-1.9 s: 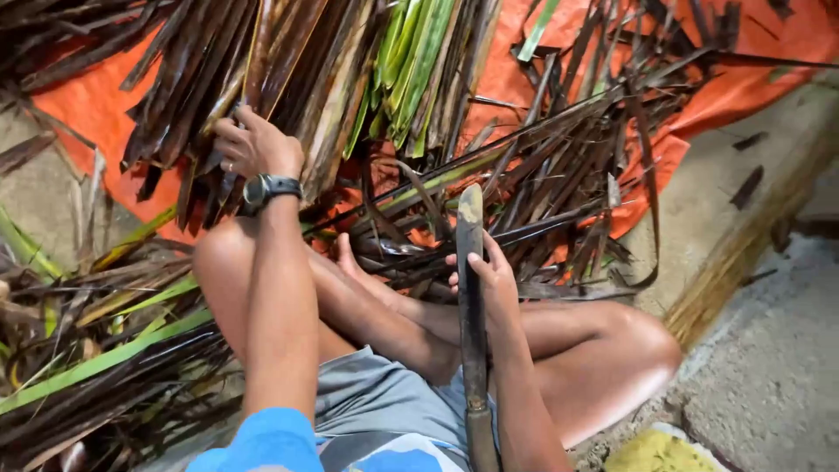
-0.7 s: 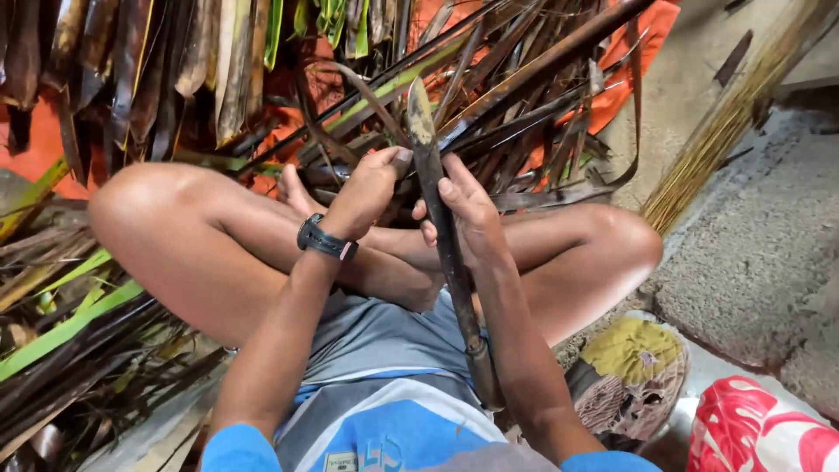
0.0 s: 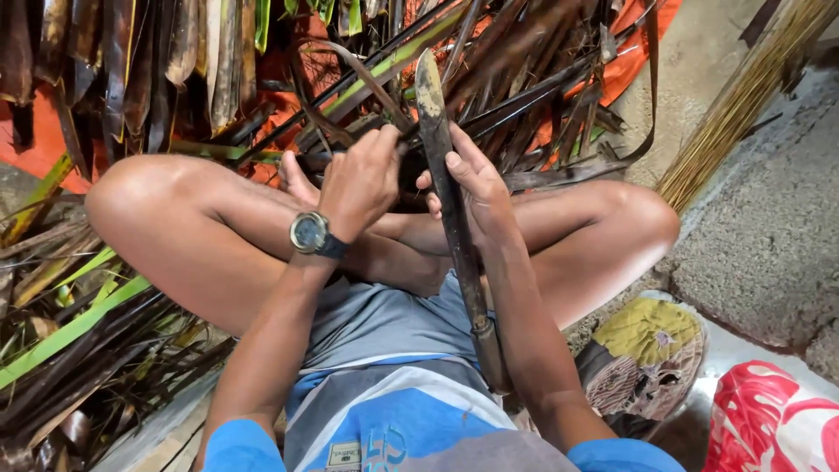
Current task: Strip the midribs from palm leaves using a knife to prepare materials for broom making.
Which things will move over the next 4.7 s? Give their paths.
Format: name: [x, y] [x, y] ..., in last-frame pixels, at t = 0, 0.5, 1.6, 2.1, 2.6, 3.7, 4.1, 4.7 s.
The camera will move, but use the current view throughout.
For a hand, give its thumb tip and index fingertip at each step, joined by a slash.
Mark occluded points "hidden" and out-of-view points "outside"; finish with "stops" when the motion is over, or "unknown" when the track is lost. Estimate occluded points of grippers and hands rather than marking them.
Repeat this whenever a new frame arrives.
long dark knife: [459, 229] [442, 244] [473, 227] [477, 229] [447, 238] [451, 236] [485, 225] [458, 235]
brown palm leaflet with yellow midrib: [505, 55] [474, 57] [546, 80] [503, 67] [482, 73] [514, 89] [507, 92] [484, 83]
left hand: [396, 153]/[398, 143] [394, 136]/[396, 143] [368, 162]/[395, 137] [385, 160]/[398, 140] [396, 142]/[406, 120] [384, 159]/[404, 117] [407, 155]/[416, 137] [398, 136]/[398, 128]
right hand: [450, 157]/[446, 121] [420, 175]/[416, 130] [467, 143]/[461, 125] [470, 138]/[458, 118] [423, 171]/[416, 119] [432, 169]/[425, 121] [482, 144]/[474, 120] [438, 165]/[429, 122]

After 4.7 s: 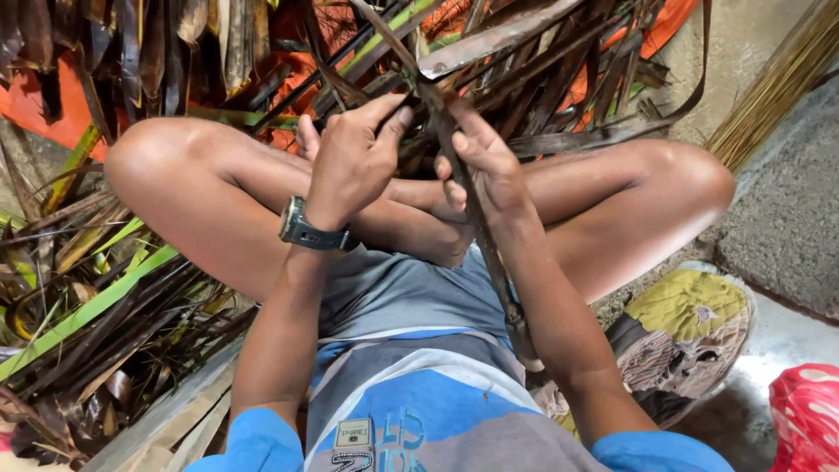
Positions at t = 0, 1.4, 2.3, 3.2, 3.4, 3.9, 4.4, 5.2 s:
long dark knife: [477, 216] [493, 216] [566, 213] [503, 214] [529, 212] [482, 230] [507, 224] [478, 226]
brown palm leaflet with yellow midrib: [505, 47] [542, 52] [528, 68] [494, 64] [496, 82] [479, 63] [467, 98] [485, 73]
left hand: [411, 111]/[412, 102] [376, 133]/[399, 97] [419, 154]/[410, 122] [408, 133]/[410, 157] [415, 137]/[416, 174] [408, 128]/[420, 138] [401, 150]/[419, 162] [402, 145]/[418, 157]
right hand: [455, 141]/[446, 94] [479, 125]/[469, 102] [613, 103]/[603, 103] [486, 122]/[482, 79] [522, 117]/[530, 61] [463, 160]/[450, 103] [494, 136]/[488, 104] [467, 173]/[452, 107]

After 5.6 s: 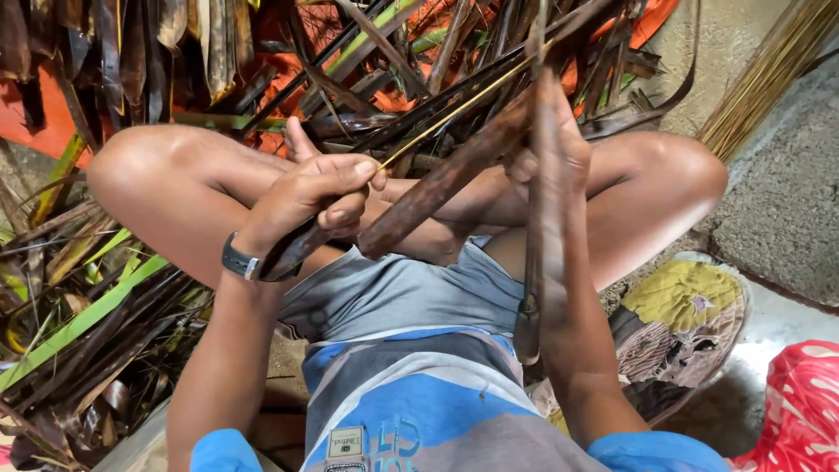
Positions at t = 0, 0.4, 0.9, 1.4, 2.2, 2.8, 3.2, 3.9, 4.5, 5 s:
long dark knife: [535, 197] [455, 233] [507, 200] [467, 217] [458, 233] [466, 229] [509, 204] [527, 200] [511, 216] [497, 206]
brown palm leaflet with yellow midrib: [465, 105] [445, 104] [449, 102] [445, 85] [452, 78] [443, 92] [441, 114] [447, 127] [467, 104] [448, 110]
left hand: [370, 168]/[387, 180] [365, 136]/[381, 161] [368, 165]/[373, 179] [377, 155]/[394, 163] [392, 144]/[398, 160] [399, 145]/[408, 162] [389, 160]/[395, 183] [378, 190]/[371, 214] [460, 131]/[455, 119] [440, 117]/[445, 119]
right hand: [550, 96]/[538, 65] [440, 191]/[416, 140] [498, 131]/[496, 72] [451, 173]/[436, 105] [438, 200]/[414, 137] [434, 178]/[411, 126] [496, 129]/[488, 75] [520, 125]/[516, 70] [497, 138]/[488, 83] [477, 141]/[470, 88]

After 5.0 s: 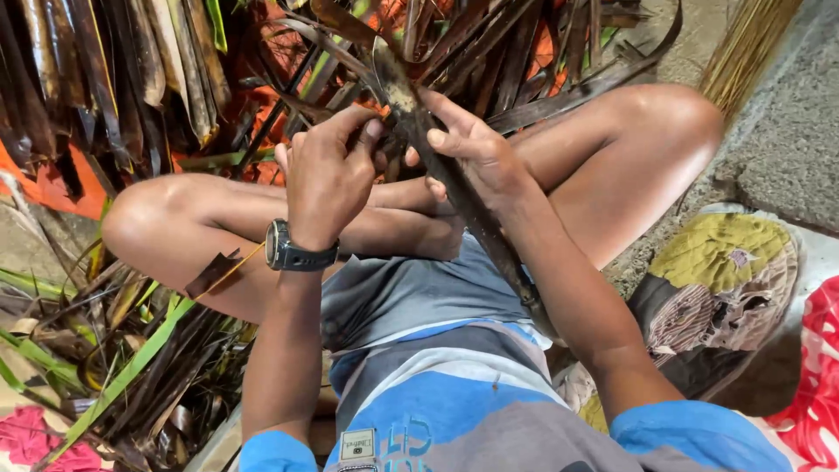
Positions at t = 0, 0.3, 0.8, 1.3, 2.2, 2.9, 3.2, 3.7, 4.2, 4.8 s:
long dark knife: [464, 199] [482, 186] [450, 209] [474, 186] [466, 187] [511, 166] [536, 160] [438, 210] [440, 198] [479, 183]
brown palm leaflet with yellow midrib: [385, 115] [384, 123] [359, 120] [357, 123] [372, 113] [361, 108] [272, 114] [329, 103] [357, 123] [340, 127]
left hand: [377, 124]/[386, 124] [352, 142]/[370, 141] [352, 129]/[359, 119] [337, 143]/[347, 132] [354, 143]/[359, 129] [296, 164]/[315, 146] [218, 166]/[230, 147] [313, 119]/[318, 109] [348, 138]/[349, 131] [323, 148]/[324, 140]
right hand: [427, 138]/[415, 86] [451, 118]/[431, 89] [412, 155]/[392, 94] [441, 127]/[425, 67] [435, 129]/[421, 67] [485, 90]/[489, 28] [535, 50]/outside [403, 162]/[386, 102] [407, 155]/[391, 102] [449, 114]/[439, 60]

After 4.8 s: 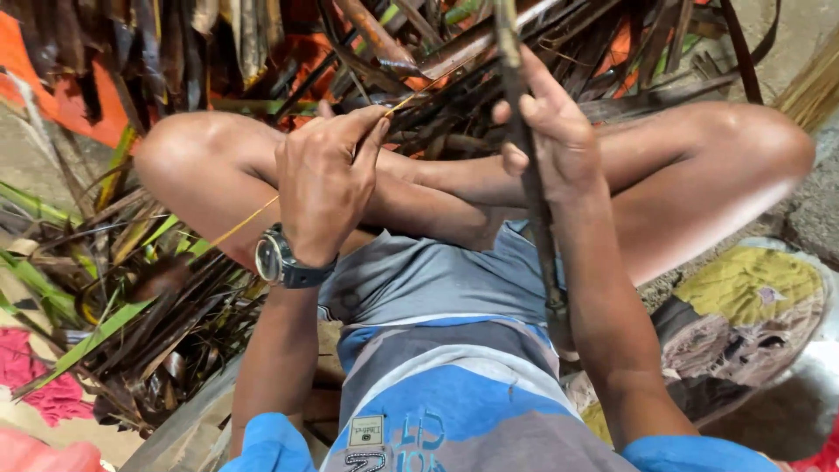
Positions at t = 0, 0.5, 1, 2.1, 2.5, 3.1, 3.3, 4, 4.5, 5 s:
long dark knife: [534, 184] [481, 203] [509, 202] [498, 232] [503, 224] [580, 187] [590, 184] [570, 197] [565, 163] [517, 174]
brown palm leaflet with yellow midrib: [406, 101] [400, 102] [402, 96] [401, 134] [412, 137] [431, 101] [385, 86] outside outside [470, 40]
left hand: [385, 120]/[386, 112] [390, 125]/[398, 102] [367, 120]/[382, 94] [384, 146]/[398, 136] [407, 149]/[414, 147] [355, 146]/[355, 102] [308, 132]/[312, 130] outside/[377, 1] [436, 25]/[447, 24] [427, 91]/[433, 87]
right hand: [521, 107]/[517, 46] [458, 155]/[435, 87] [485, 146]/[462, 74] [456, 187]/[431, 125] [460, 166]/[444, 119] [567, 62]/[561, 11] [594, 53]/outside [546, 91]/[549, 29] [559, 74]/[564, 1] [485, 109]/[477, 42]

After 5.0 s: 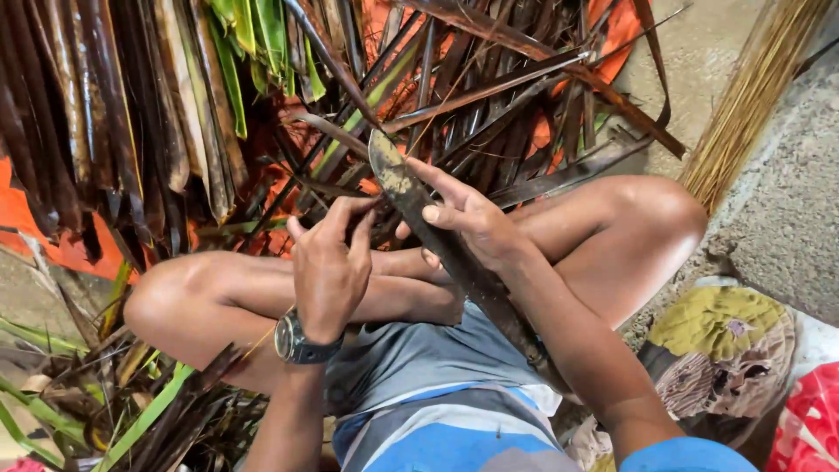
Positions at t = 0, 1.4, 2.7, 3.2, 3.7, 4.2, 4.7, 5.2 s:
long dark knife: [465, 266] [486, 256] [434, 276] [467, 252] [497, 230] [426, 282] [471, 243] [469, 270]
brown palm leaflet with yellow midrib: [400, 164] [399, 200] [384, 174] [370, 200] [334, 204] [375, 183] [350, 206] [331, 188]
left hand: [369, 212]/[375, 206] [369, 233]/[386, 235] [341, 224]/[357, 221] [321, 247]/[336, 251] [292, 256]/[307, 262] [322, 244]/[339, 240] [305, 246]/[321, 245] [316, 218]/[326, 209]
right hand: [425, 216]/[410, 158] [459, 188]/[452, 125] [399, 236]/[382, 176] [444, 196]/[437, 130] [483, 159]/[498, 87] [390, 244]/[371, 181] [453, 189]/[443, 118] [437, 200]/[423, 146]

